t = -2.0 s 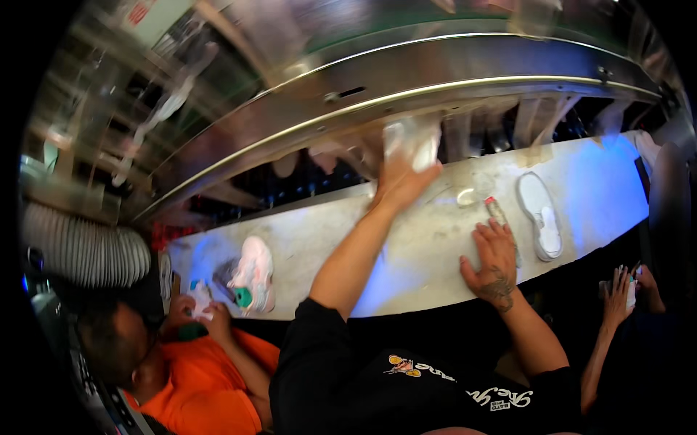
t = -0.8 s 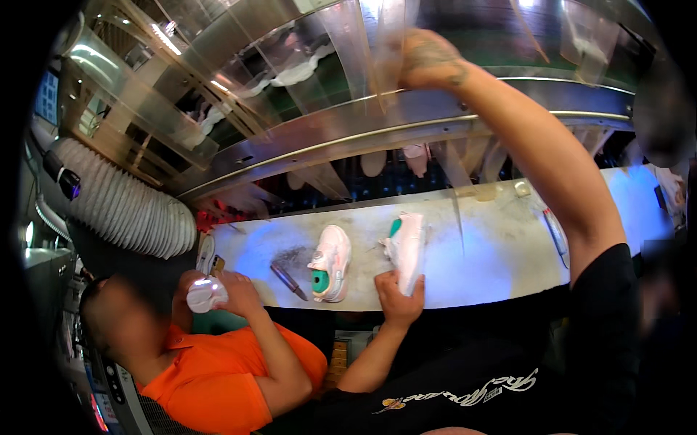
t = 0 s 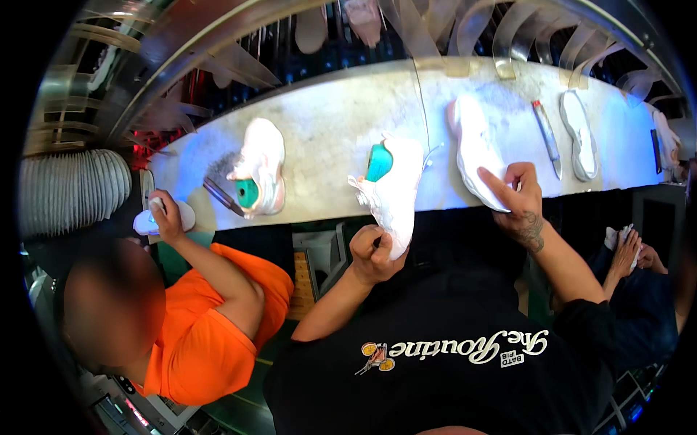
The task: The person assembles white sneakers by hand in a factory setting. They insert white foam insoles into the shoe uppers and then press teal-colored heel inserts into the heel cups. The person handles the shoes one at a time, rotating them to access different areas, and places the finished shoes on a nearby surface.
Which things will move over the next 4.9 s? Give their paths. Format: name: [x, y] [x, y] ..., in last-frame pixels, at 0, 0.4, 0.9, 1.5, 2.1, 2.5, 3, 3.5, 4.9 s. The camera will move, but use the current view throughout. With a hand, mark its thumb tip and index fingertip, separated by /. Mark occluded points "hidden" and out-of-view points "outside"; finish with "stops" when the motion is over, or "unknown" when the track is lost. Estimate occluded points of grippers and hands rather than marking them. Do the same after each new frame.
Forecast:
white sneaker upper on teal last: [392, 194] [413, 203] [398, 198] [378, 182] [394, 188] [393, 194] stops
white foam sole: [477, 150] [464, 177] [460, 182] [462, 185] [461, 183] [456, 186] [436, 184] [439, 191] [438, 194]
left hand: [408, 239]/[389, 237] [405, 243]/[413, 248] [401, 244]/[389, 237] [387, 232]/[357, 212] [408, 165]/[409, 151] [408, 172]/[409, 165] [417, 177]/[418, 163] [421, 167]/[418, 159] [413, 175]/[412, 167]
right hand: [493, 195]/[480, 172] [481, 225]/[467, 205] [473, 236]/[460, 215] [488, 197]/[489, 180] [467, 184]/[467, 164] [460, 177]/[459, 173] [439, 165]/[437, 157] [443, 171]/[444, 162] [437, 171]/[435, 164]

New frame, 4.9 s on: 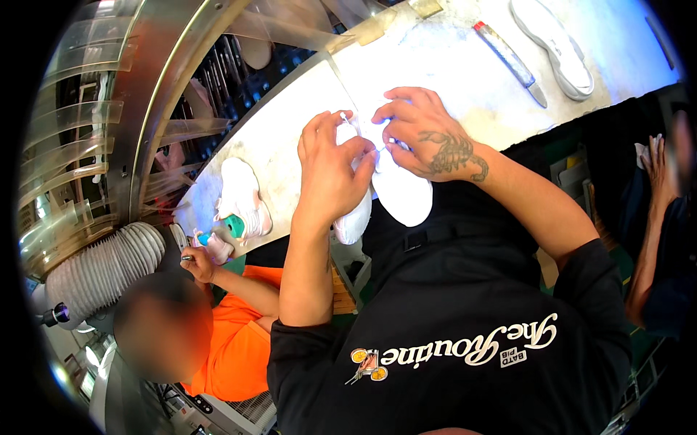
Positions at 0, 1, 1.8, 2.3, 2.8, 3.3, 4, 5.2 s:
white sneaker upper on teal last: [352, 185] [354, 186] [354, 185] [355, 191] [355, 197] [351, 201] [354, 199] [328, 175]
white foam sole: [400, 171] [399, 172] [396, 167] [397, 174] [405, 180] [405, 180] [401, 176] [379, 179]
left hand: [370, 159]/[368, 151] [372, 160]/[371, 152] [359, 138]/[345, 123] [371, 147]/[370, 141] [373, 154]/[372, 148] [373, 157]/[373, 151] [390, 153]/[388, 145] [357, 200]/[321, 189]
right hand: [396, 146]/[392, 139] [395, 148]/[393, 145] [403, 150]/[401, 143] [395, 147]/[395, 142] [398, 146]/[398, 141] [399, 150]/[401, 146] [409, 149]/[405, 143] [419, 208]/[414, 193]

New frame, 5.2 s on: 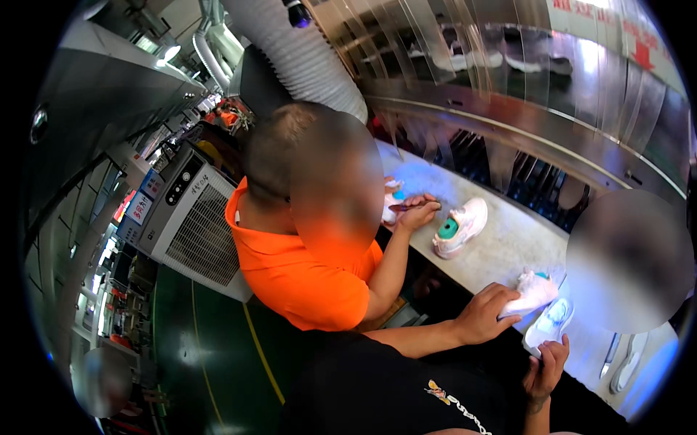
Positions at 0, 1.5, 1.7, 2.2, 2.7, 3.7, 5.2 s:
white sneaker upper on teal last: [529, 295] [537, 353] [540, 353] [539, 354] [548, 345] [561, 348] [570, 345]
white foam sole: [549, 325] [525, 379] [527, 380] [524, 381] [531, 361] [545, 370] [551, 362]
left hand: [518, 319]/[519, 295] [515, 374]/[514, 362] [520, 375]/[515, 360] [517, 375]/[513, 360] [528, 371]/[539, 349] [537, 376]/[537, 354] [549, 373]/[547, 353]
right hand: [534, 355]/[540, 347] [524, 377]/[535, 376] [524, 376]/[535, 374] [521, 377]/[532, 377] [544, 367]/[559, 348] [553, 378]/[568, 358] [563, 367]/[579, 356]

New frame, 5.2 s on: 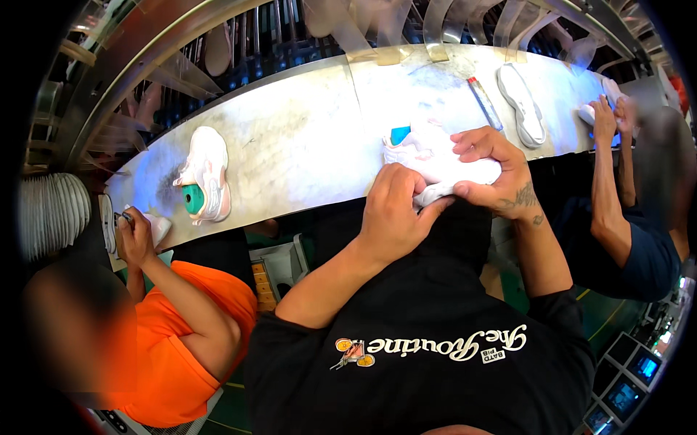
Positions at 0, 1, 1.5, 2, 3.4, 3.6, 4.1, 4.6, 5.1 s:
white sneaker upper on teal last: [438, 161] [448, 173] [395, 177] [397, 187] [363, 179] [361, 177] [397, 169] [393, 185] [369, 175]
white foam sole: [436, 195] [443, 199] [397, 208] [410, 229] [366, 219] [366, 216] [431, 179] [397, 236] [400, 176]
left hand: [445, 202]/[419, 192] [449, 192]/[452, 149] [405, 220]/[383, 154] [395, 248]/[383, 187] [373, 253]/[344, 190] [370, 247]/[339, 186] [414, 244]/[379, 186] [402, 264]/[387, 208] [356, 221]/[350, 179]
right hand: [456, 190]/[463, 162] [453, 202]/[464, 148] [430, 210]/[430, 172] [392, 244]/[411, 221] [369, 228]/[375, 208] [368, 225]/[374, 204] [399, 228]/[409, 197] [399, 247]/[411, 226] [367, 235]/[380, 196]

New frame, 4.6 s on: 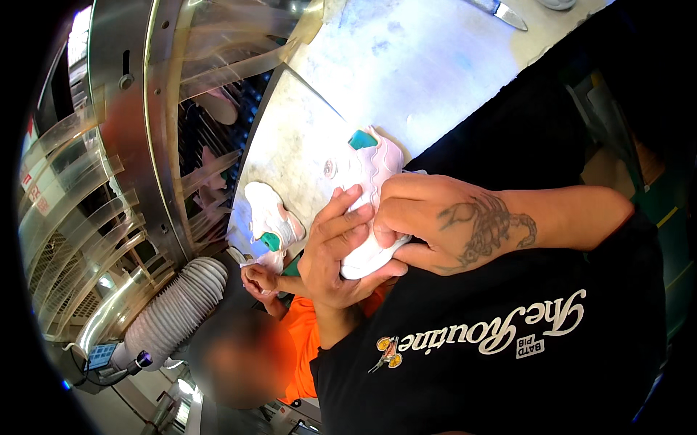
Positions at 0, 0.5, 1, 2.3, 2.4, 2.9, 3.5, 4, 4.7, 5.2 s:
white sneaker upper on teal last: [370, 194] [347, 191] [341, 184] [329, 184] [325, 182] [327, 178] [339, 179] [335, 141] [319, 183] [311, 166]
white foam sole: [390, 249] [385, 167] [359, 229] [359, 196] [356, 192] [357, 206] [359, 229] [375, 197] [372, 223] [366, 218]
left hand: [411, 268]/[365, 229] [353, 243]/[321, 219] [358, 237]/[322, 210] [349, 212]/[303, 198] [345, 208]/[301, 195] [338, 188]/[299, 183] [324, 193]/[325, 147] [379, 217]/[353, 189] [374, 240]/[359, 192] [361, 236]/[351, 203]
right hand: [400, 255]/[396, 239] [377, 243]/[357, 218] [370, 235]/[362, 215] [363, 203]/[352, 182] [359, 201]/[347, 175] [349, 193]/[336, 161] [311, 161]/[321, 158] [294, 127]/[306, 127] [285, 186]/[299, 169] [273, 169]/[292, 151]

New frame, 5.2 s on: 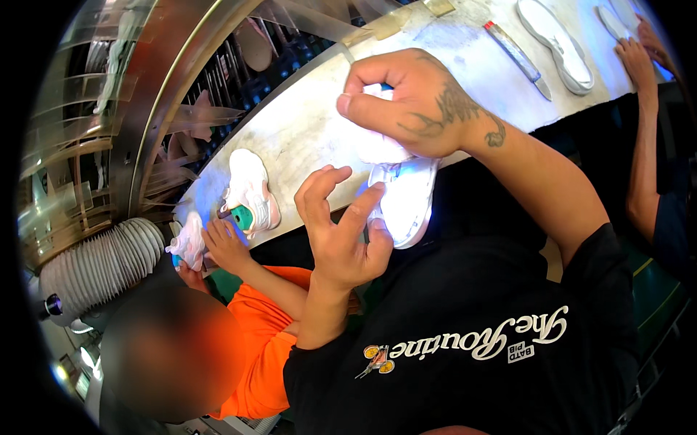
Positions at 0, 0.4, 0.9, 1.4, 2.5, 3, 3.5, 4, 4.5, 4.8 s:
white sneaker upper on teal last: [376, 128] [374, 145] [393, 139] [399, 141] [398, 141] [409, 161] [411, 169] [374, 180] [377, 185] [357, 182]
white foam sole: [403, 199] [405, 211] [408, 208] [408, 204] [408, 189] [420, 207] [429, 218] [396, 211] [403, 212] [380, 210]
left hand: [375, 224]/[384, 184] [374, 228]/[383, 186] [372, 210]/[370, 173] [410, 223]/[379, 188] [435, 212]/[376, 166] [437, 221]/[382, 187] [435, 221]/[408, 202] [390, 235]/[349, 175] [382, 229]/[364, 184] [359, 237]/[337, 188]
right hand: [342, 112]/[356, 109] [337, 128]/[351, 120] [358, 121]/[366, 113] [368, 122]/[374, 118] [418, 190]/[432, 155] [437, 200]/[434, 149] [419, 214]/[399, 122] [403, 221]/[390, 193] [405, 224]/[400, 187] [397, 211]/[392, 184]

